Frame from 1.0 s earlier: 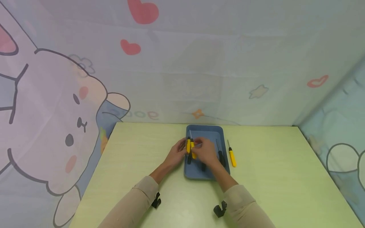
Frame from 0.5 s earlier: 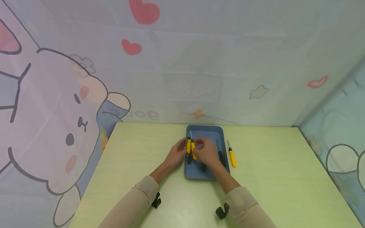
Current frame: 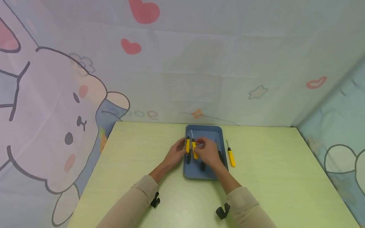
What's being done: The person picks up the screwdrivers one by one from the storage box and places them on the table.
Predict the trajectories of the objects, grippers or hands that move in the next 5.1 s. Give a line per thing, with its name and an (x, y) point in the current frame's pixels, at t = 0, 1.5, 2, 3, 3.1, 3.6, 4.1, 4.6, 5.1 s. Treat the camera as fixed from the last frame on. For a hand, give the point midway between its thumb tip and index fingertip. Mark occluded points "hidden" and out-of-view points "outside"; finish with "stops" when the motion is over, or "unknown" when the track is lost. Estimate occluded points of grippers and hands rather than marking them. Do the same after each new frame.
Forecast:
yellow-handled screwdriver: (194, 146) (207, 145) (210, 146) (219, 147) (220, 147) (223, 147) (227, 148) (231, 149) (235, 150)
right hand: (193, 143) (205, 143) (209, 144) (217, 145) (218, 145) (221, 144) (225, 145) (228, 146) (232, 148)

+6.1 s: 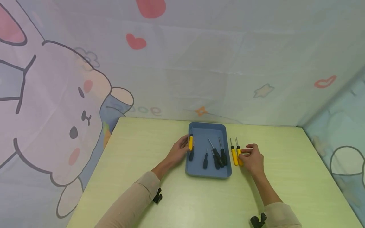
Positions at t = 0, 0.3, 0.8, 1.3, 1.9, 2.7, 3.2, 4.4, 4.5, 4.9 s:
right hand: (238, 149) (238, 149) (237, 150) (237, 149) (237, 148) (234, 143) (230, 141) (216, 141) (215, 142) (210, 142)

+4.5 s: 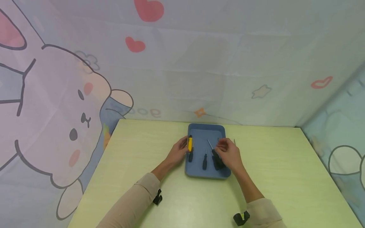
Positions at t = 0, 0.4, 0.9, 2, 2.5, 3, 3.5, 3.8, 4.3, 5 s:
right hand: (214, 143) (209, 143) (204, 145) (194, 146) (191, 147) (189, 149) stops

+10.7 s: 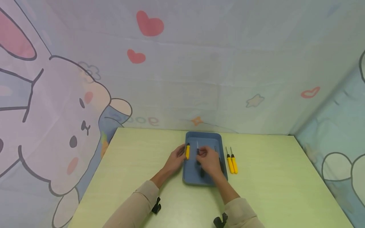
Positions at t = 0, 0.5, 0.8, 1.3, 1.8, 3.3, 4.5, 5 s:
black-handled screwdriver: (198, 153) (200, 152) (203, 152) (206, 152) (210, 152) (220, 153) (224, 154) (226, 155)
right hand: (196, 151) (198, 150) (200, 149) (204, 149) (207, 149) (217, 150) (220, 151) (222, 151)

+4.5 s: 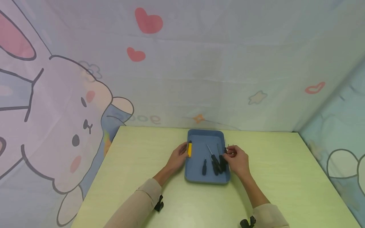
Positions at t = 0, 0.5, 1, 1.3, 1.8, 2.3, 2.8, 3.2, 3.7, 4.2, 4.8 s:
black-handled screwdriver: (226, 152) (228, 153) (230, 154) (233, 154) (238, 154) (242, 154) (245, 155) (246, 154) (247, 155) (245, 158) (242, 159)
right hand: (222, 149) (225, 149) (227, 151) (229, 152) (233, 151) (238, 152) (241, 152) (243, 152) (243, 152) (242, 154) (239, 155)

